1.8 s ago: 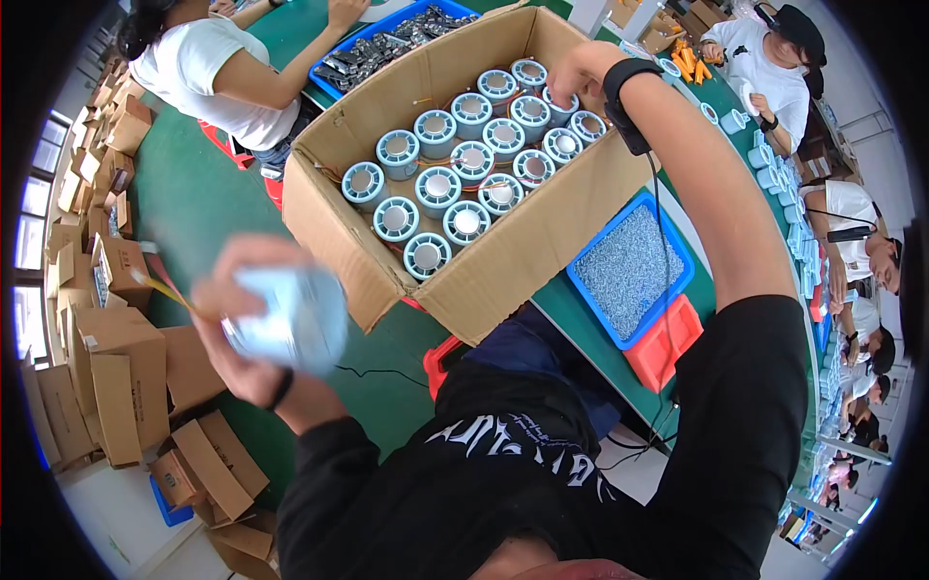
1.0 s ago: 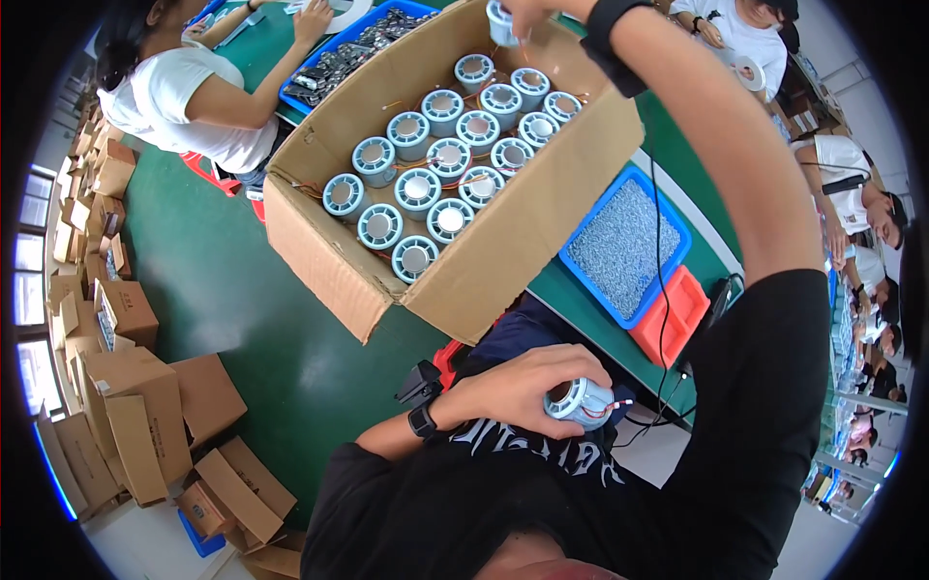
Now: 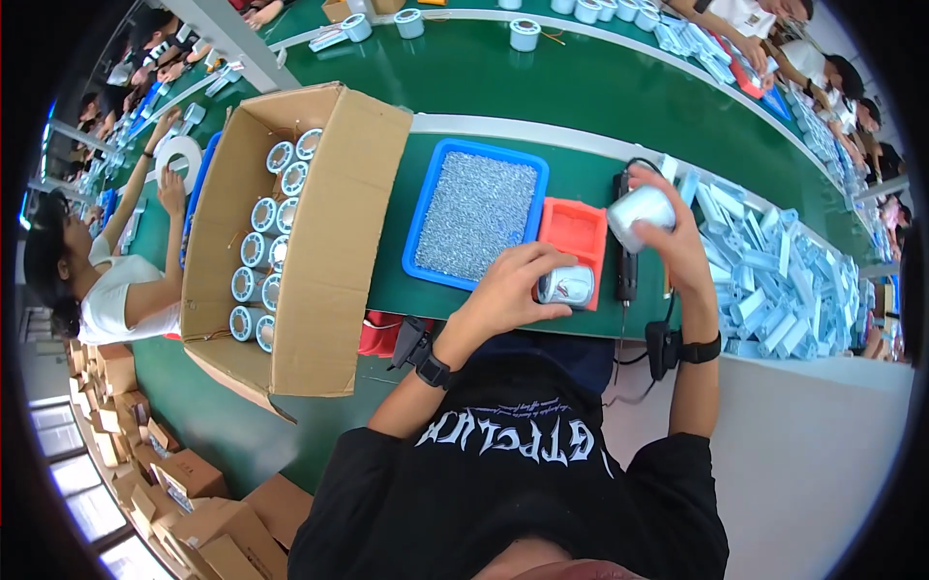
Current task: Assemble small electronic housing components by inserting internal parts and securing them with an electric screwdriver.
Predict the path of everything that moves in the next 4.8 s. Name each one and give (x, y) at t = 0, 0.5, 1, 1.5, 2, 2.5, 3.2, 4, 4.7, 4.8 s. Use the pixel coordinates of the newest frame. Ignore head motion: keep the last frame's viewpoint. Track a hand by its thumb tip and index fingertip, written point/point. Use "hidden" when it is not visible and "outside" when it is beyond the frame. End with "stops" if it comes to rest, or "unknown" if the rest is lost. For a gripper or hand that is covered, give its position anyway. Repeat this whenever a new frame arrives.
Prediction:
light blue cylindrical fan housing: (640, 217) (576, 229) (572, 235) (578, 235) (574, 236) (576, 230) (576, 224) stops
light blue cylindrical fan housing: (409, 23) (409, 23) (370, 29) (425, 46) (431, 50) (440, 57) (490, 88) (566, 146) stops
light blue cylindrical fan housing: (524, 35) (524, 35) (524, 35) (524, 35) outside (493, 12) (607, 153) stops
left hand: (561, 309)/(570, 262) (536, 273)/(550, 239) (387, 35)/(359, 21) (433, 58)/(429, 29) (450, 54)/(439, 23) (485, 51)/(462, 24) (603, 175)/(599, 121) (560, 289)/(568, 250) (560, 294)/(569, 261) (559, 294)/(569, 262)
right hand: (642, 225)/(637, 165) (591, 248)/(562, 208) (583, 267)/(574, 220) (583, 267)/(576, 224) (582, 270)/(574, 225) (582, 259)/(574, 213) (580, 244)/(577, 200) (585, 241)/(576, 207) (673, 217)/(680, 177) (681, 217)/(686, 182)

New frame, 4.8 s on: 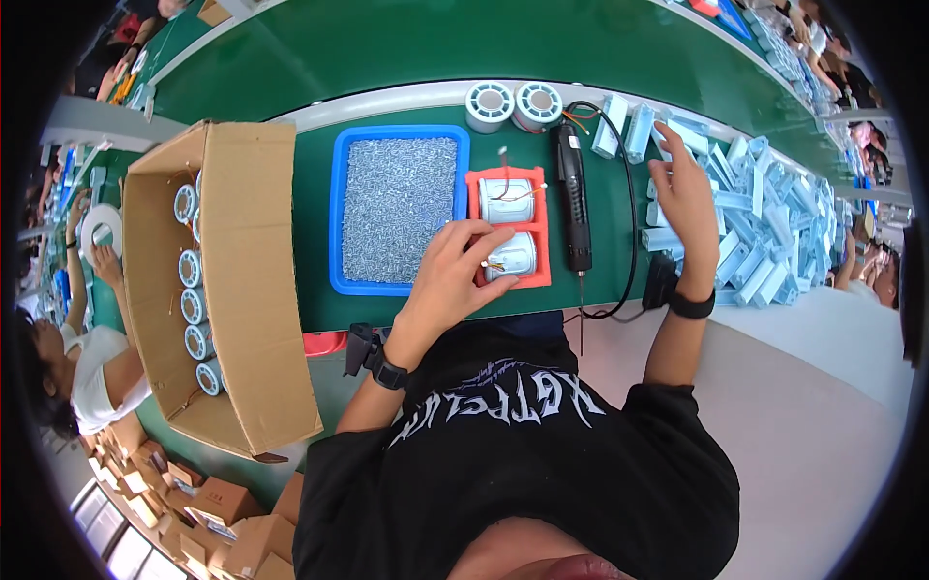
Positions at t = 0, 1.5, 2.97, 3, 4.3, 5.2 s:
light blue plastic fan handle: (639, 133) (633, 226) (556, 279) (554, 276) (513, 262) (527, 263)
left hand: (507, 275)/(511, 242) (530, 269)/(536, 255) (520, 266)/(518, 235) (517, 268)/(513, 234) (507, 280)/(505, 238) (519, 210)/(508, 183)
right hand: (638, 168)/(642, 127) (660, 233)/(613, 192) (541, 294)/(559, 252) (536, 291)/(552, 250) (540, 273)/(524, 244) (639, 125)/(615, 99)

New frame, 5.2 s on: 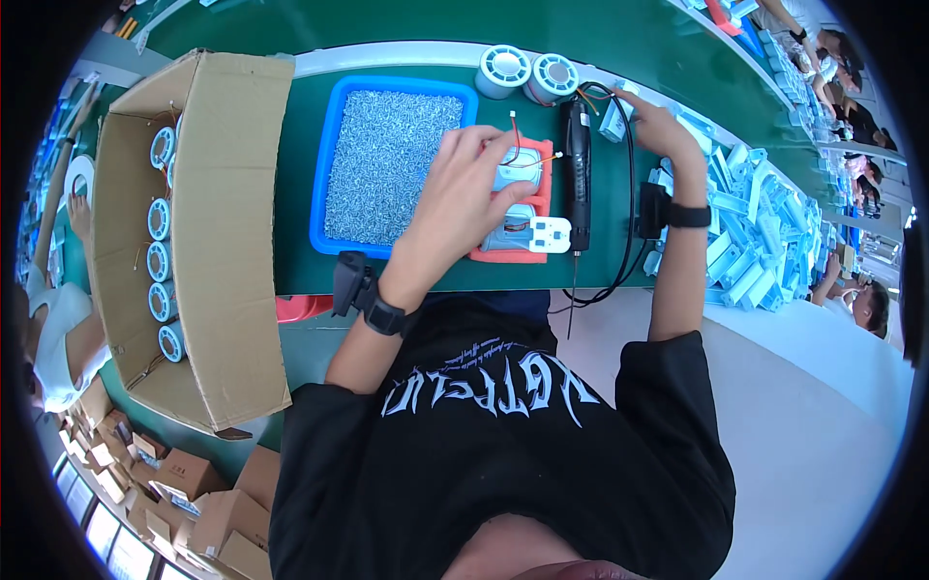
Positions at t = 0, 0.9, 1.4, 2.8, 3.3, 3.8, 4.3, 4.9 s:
light blue plastic fan handle: (618, 113) (646, 155) (608, 152) (541, 170) (532, 162) (521, 166) (517, 166) (513, 168)
left hand: (522, 179)/(515, 150) (524, 163)/(524, 162) (534, 175)/(533, 162) (507, 183)/(507, 148) (511, 193)/(512, 145) (511, 195)/(507, 153) (508, 192)/(509, 151) (510, 187)/(513, 149)
right hand: (646, 115)/(625, 86) (606, 159)/(639, 140) (593, 180)/(593, 132) (543, 188)/(533, 153) (526, 185)/(527, 153) (531, 191)/(526, 158) (520, 188)/(523, 157) (514, 188)/(525, 156)

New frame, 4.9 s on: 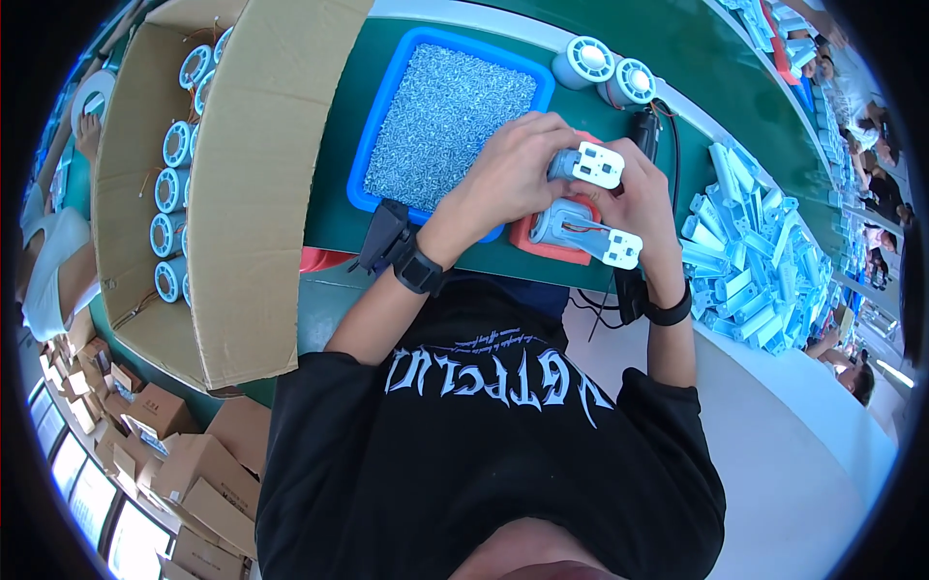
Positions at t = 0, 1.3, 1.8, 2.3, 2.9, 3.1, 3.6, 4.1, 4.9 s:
light blue plastic fan handle: (588, 164) (621, 165) stops
black electric screwdriver: (644, 138) hidden (843, 381) (817, 339) (806, 327) (807, 319) (793, 340) (766, 345) (758, 333)
left hand: (568, 180)/(581, 143) (465, 164)/(466, 159) (561, 232)/(571, 223) (585, 236)/(593, 226) (577, 223)/(590, 223) (578, 229)/(594, 231) (553, 222)/(562, 218) (479, 191)/(476, 184) (564, 229)/(571, 225)

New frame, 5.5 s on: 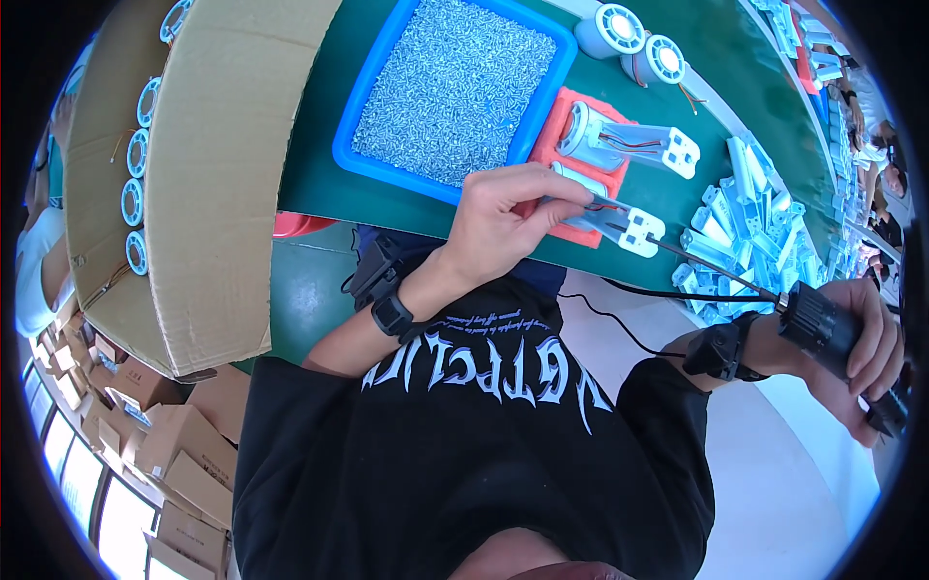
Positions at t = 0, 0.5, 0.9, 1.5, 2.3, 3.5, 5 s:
black electric screwdriver: (839, 345) (820, 344) (792, 359) (783, 349) (774, 338) (793, 352) (760, 364)
left hand: (572, 207)/(583, 196) (584, 221)/(596, 215) (504, 162)/(514, 149) (484, 169)/(485, 168) (563, 198)/(576, 185) (507, 155)/(515, 140) (577, 198)/(572, 187)
right hand: (866, 452)/(892, 400) (853, 462)/(891, 401) (800, 508)/(863, 451) (791, 511)/(871, 436) (782, 483)/(846, 421) (814, 482)/(837, 422) (779, 473)/(831, 459)

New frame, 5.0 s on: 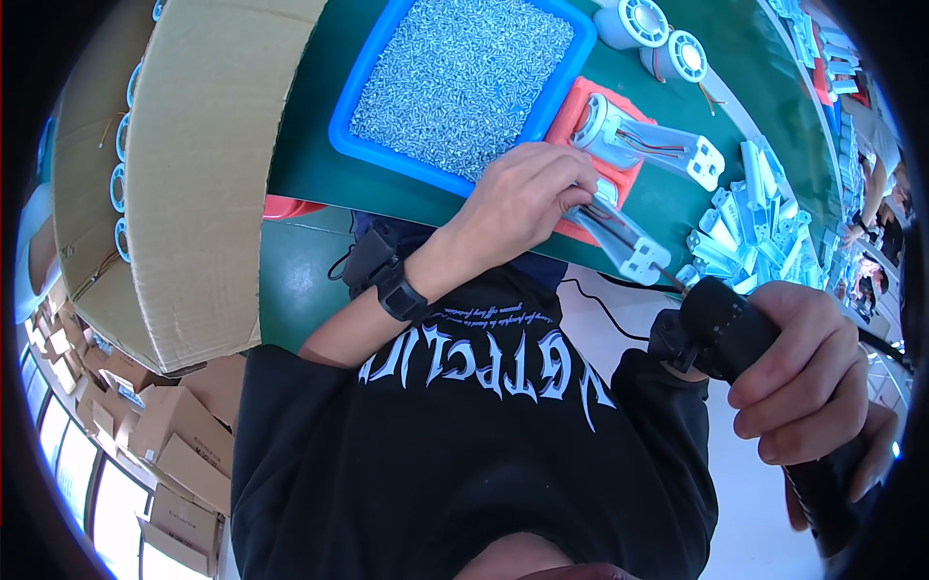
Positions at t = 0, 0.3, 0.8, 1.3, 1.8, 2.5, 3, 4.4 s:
black electric screwdriver: (769, 389) (811, 412) (839, 355) (857, 302) (856, 303) (852, 321) (842, 313) (846, 304)
left hand: (590, 193)/(586, 182) (583, 185)/(583, 178) (610, 148)/(612, 138) (630, 140)/(627, 129) (625, 138)/(637, 130) (619, 122)/(640, 113) (594, 142)/(599, 131) (612, 138)/(619, 132)
right hand: (775, 497)/(826, 495) (818, 520)/(846, 509) unknown

